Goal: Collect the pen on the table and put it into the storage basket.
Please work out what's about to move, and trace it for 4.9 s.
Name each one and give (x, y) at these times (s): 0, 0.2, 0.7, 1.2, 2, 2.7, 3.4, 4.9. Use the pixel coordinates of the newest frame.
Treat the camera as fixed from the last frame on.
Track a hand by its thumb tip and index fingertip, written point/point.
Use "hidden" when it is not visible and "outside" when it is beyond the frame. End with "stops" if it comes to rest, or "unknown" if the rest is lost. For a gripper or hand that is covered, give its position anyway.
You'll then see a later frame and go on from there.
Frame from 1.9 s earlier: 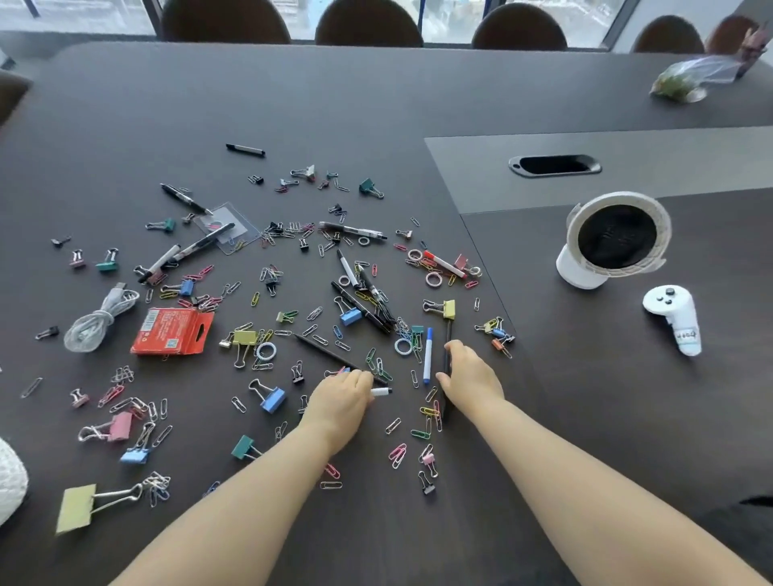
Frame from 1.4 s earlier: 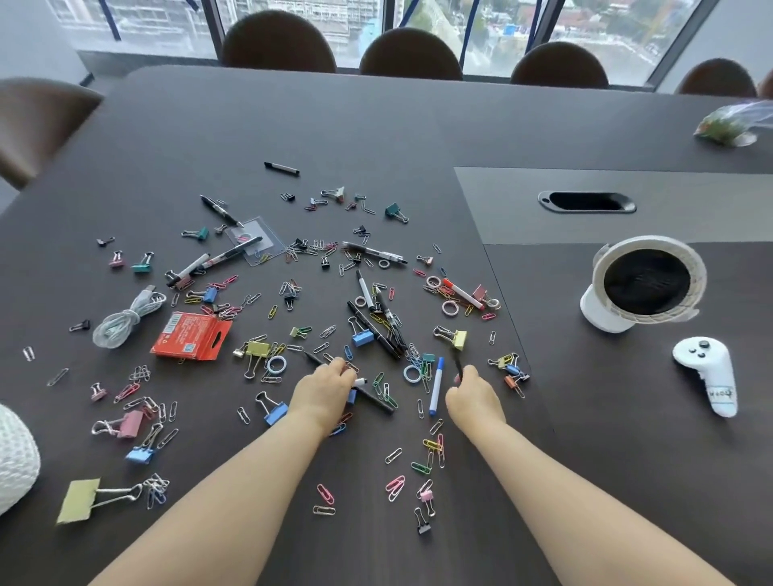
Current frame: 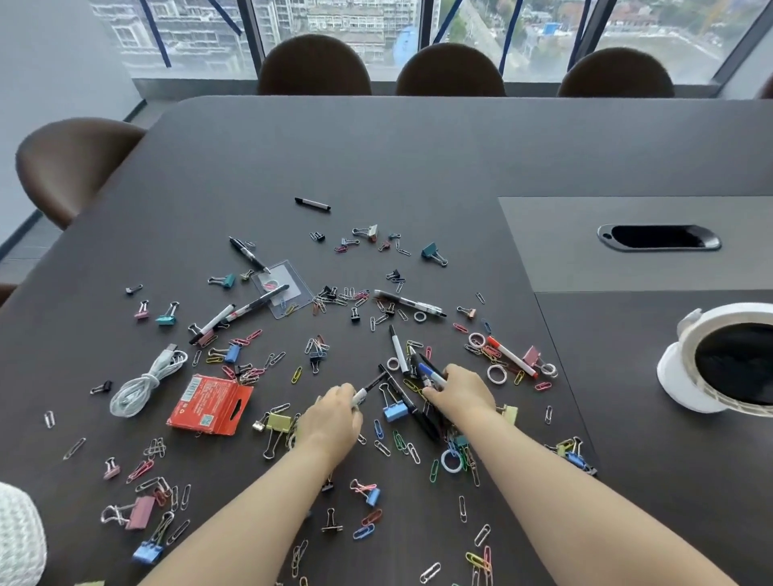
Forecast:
bunch of black and white pens: (361, 395) (380, 393) (409, 396) (419, 375) (392, 329) (345, 314) (268, 314) (224, 261)
bunch of blue, red and black pens: (429, 372) (447, 369) (497, 351) (496, 349) (499, 346) (406, 303) (375, 304) (311, 282)
left hand: (353, 403)/(350, 405) (371, 395)/(375, 390) (402, 397)/(409, 387) (410, 378)/(406, 373) (408, 345)/(381, 337) (341, 325)/(340, 337) (261, 326)/(258, 331) (220, 276)/(221, 278)
right hand: (427, 384)/(443, 386) (446, 381)/(455, 390) (504, 370)/(500, 373) (498, 354)/(502, 350) (501, 358)/(510, 357) (412, 311)/(415, 314) (379, 316)/(387, 315) (312, 290)/(322, 286)

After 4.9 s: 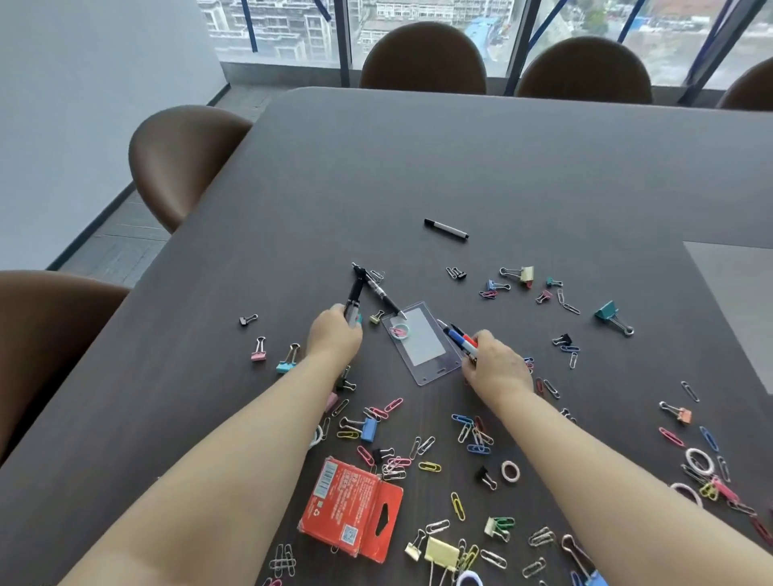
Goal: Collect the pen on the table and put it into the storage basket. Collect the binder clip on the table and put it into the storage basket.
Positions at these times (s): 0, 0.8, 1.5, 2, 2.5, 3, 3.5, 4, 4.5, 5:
bunch of black and white pens: (354, 300) (363, 264) (368, 264) (346, 319) (213, 440) outside outside stops
bunch of blue, red and black pens: (461, 341) (439, 244) (422, 265) (440, 348) (361, 444) (197, 530) outside outside stops
left hand: (353, 321)/(350, 321) (377, 270)/(359, 274) (371, 276)/(362, 283) (343, 352)/(332, 341) outside outside outside outside outside outside
right hand: (465, 353)/(475, 349) (448, 249)/(449, 247) (435, 265)/(435, 260) (457, 372)/(461, 365) outside/(371, 558) outside outside outside outside outside

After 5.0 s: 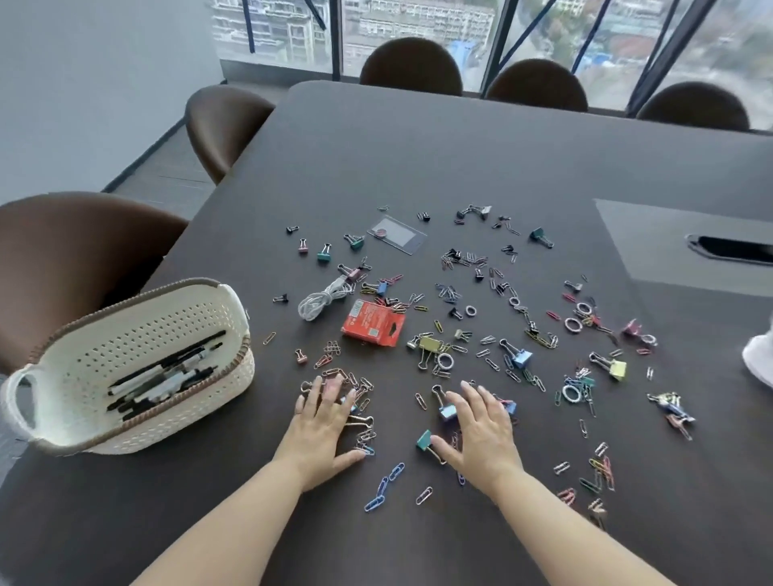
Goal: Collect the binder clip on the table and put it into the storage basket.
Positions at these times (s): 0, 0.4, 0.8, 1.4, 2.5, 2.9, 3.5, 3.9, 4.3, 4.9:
large yellow binder clip: (333, 429) (355, 417) (376, 406) hidden (421, 378) (431, 353) (423, 385) (392, 382) (228, 336) (200, 367)
handful of blue binder clips and paper clips: (448, 412) (448, 412) (448, 412) (451, 412) (467, 383) (492, 356) (495, 375) (477, 367) (328, 296) (160, 332)
left hand: (367, 448)/(344, 392) (430, 456)/(414, 384) (403, 502)/(398, 425) (452, 443)/(442, 386) (455, 414)/(436, 343) (457, 393)/(443, 357) (446, 397)/(430, 375) (411, 399)/(399, 370) (243, 349)/(217, 322) (89, 385)/(96, 381)
right hand: (431, 435)/(447, 390) (450, 484)/(487, 417) (468, 416)/(489, 389) (525, 476)/(570, 453) (475, 417)/(520, 367) (475, 367)/(489, 344) (479, 397)/(493, 384) (466, 366)/(479, 370) (300, 303)/(319, 303) (143, 329)/(150, 314)

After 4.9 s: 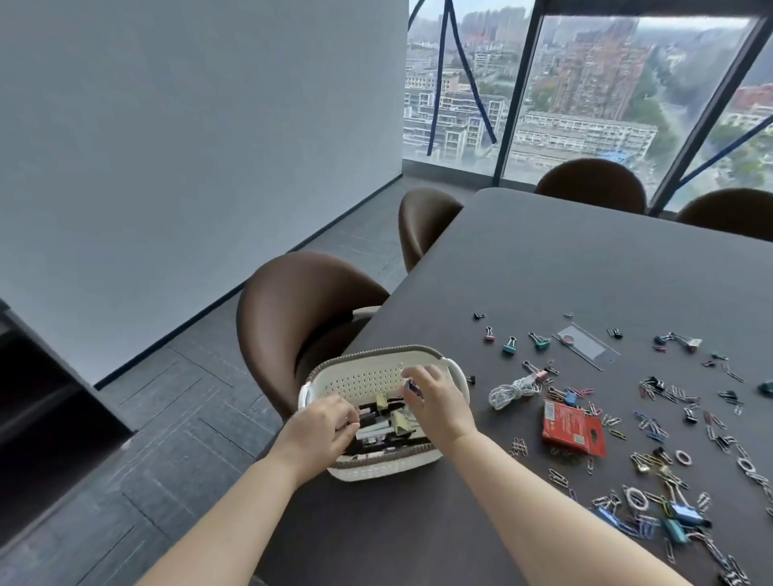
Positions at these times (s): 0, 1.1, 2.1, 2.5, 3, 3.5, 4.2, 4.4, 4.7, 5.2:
handful of blue binder clips and paper clips: (412, 388) (388, 419) (388, 419) (388, 419) (388, 419) (388, 419) hidden hidden hidden hidden
handful of teal and blue binder clips: (680, 521) (680, 521) (678, 515) (673, 511) (658, 515) (598, 454) (386, 419) (385, 443) (385, 443) hidden
handful of colored paper clips: hidden outside outside outside (764, 555) (677, 471) (487, 401) (453, 385) (404, 385) hidden
left hand: (360, 416)/(359, 413) (603, 561)/(600, 505) (715, 533)/(687, 497) (710, 526)/(685, 499) (690, 529)/(668, 488) (631, 477)/(621, 437) (404, 395)/(394, 403) (380, 403)/(378, 405) (350, 418)/(352, 420) (404, 416)/(397, 423)
right hand: (401, 382)/(402, 369) outside (759, 551)/outside (760, 537)/(772, 541) (754, 578)/outside (684, 464)/(691, 472) (486, 398)/(497, 402) (447, 381)/(457, 384) (391, 366)/(400, 382) (462, 388)/(466, 391)

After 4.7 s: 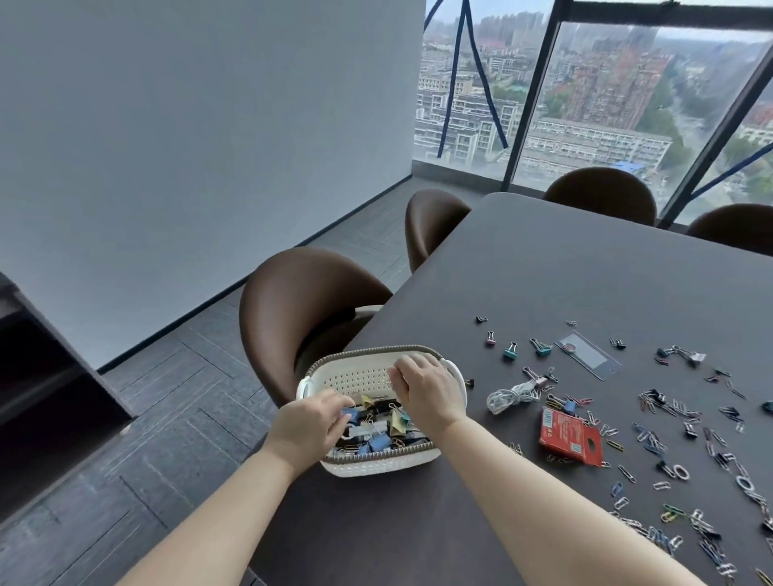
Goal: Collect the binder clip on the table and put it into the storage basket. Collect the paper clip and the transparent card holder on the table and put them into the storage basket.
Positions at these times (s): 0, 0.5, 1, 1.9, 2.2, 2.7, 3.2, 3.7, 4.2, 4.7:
coiled white cable: (513, 395) (513, 395) (527, 391) (494, 368) (400, 391) (358, 426) stops
red cardboard box: (570, 436) (570, 436) (570, 436) (566, 429) (516, 398) (401, 400) (415, 411) stops
handful of mixed paper clips: hidden hidden hidden hidden hidden hidden hidden (662, 435) (651, 413) (621, 421)
left hand: (347, 414)/(349, 417) (401, 415)/(393, 422) (532, 439)/(537, 398) (501, 376)/(499, 375) (395, 402)/(403, 392) (350, 437)/(332, 408) (436, 402)/(429, 407) (575, 445)/(551, 400) (584, 402)/(566, 359) (579, 410)/(566, 410)
right hand: (390, 364)/(399, 381) (461, 390)/(464, 393) (602, 475)/(602, 446) (563, 447)/(580, 422) (512, 417)/(533, 387) (399, 412)/(409, 389) (507, 410)/(507, 415) (605, 480)/(636, 445) (614, 410)/(662, 391) (613, 423)/(610, 422)

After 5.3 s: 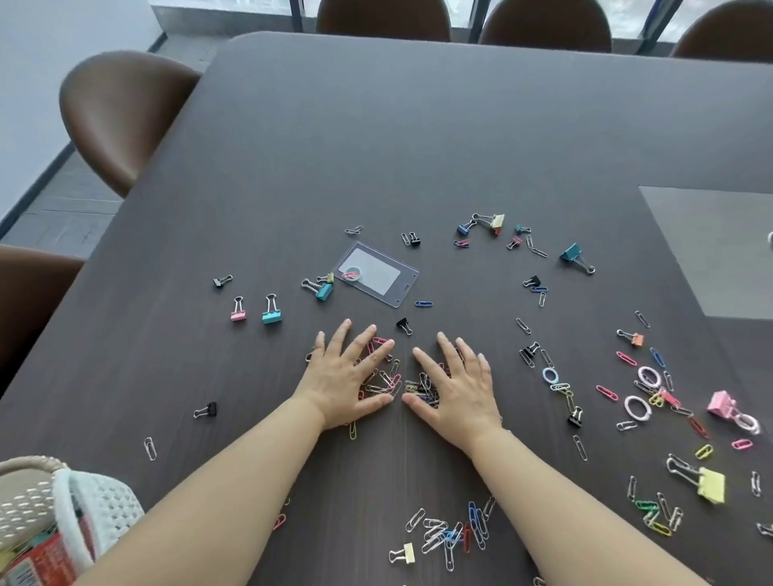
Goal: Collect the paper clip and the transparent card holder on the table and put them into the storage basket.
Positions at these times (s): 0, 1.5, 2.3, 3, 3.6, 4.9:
handful of pink and blue binder clips with paper clips: (372, 381) outside outside hidden hidden hidden
handful of mixed paper clips: (423, 387) outside outside hidden hidden hidden
left hand: (391, 395)/(391, 337) outside outside outside/(215, 560) (284, 529)/(219, 476) (290, 421)/(261, 388)
right hand: (405, 394)/(415, 347) outside outside (327, 520)/(324, 465) (364, 578)/(389, 477) (333, 412)/(335, 371)

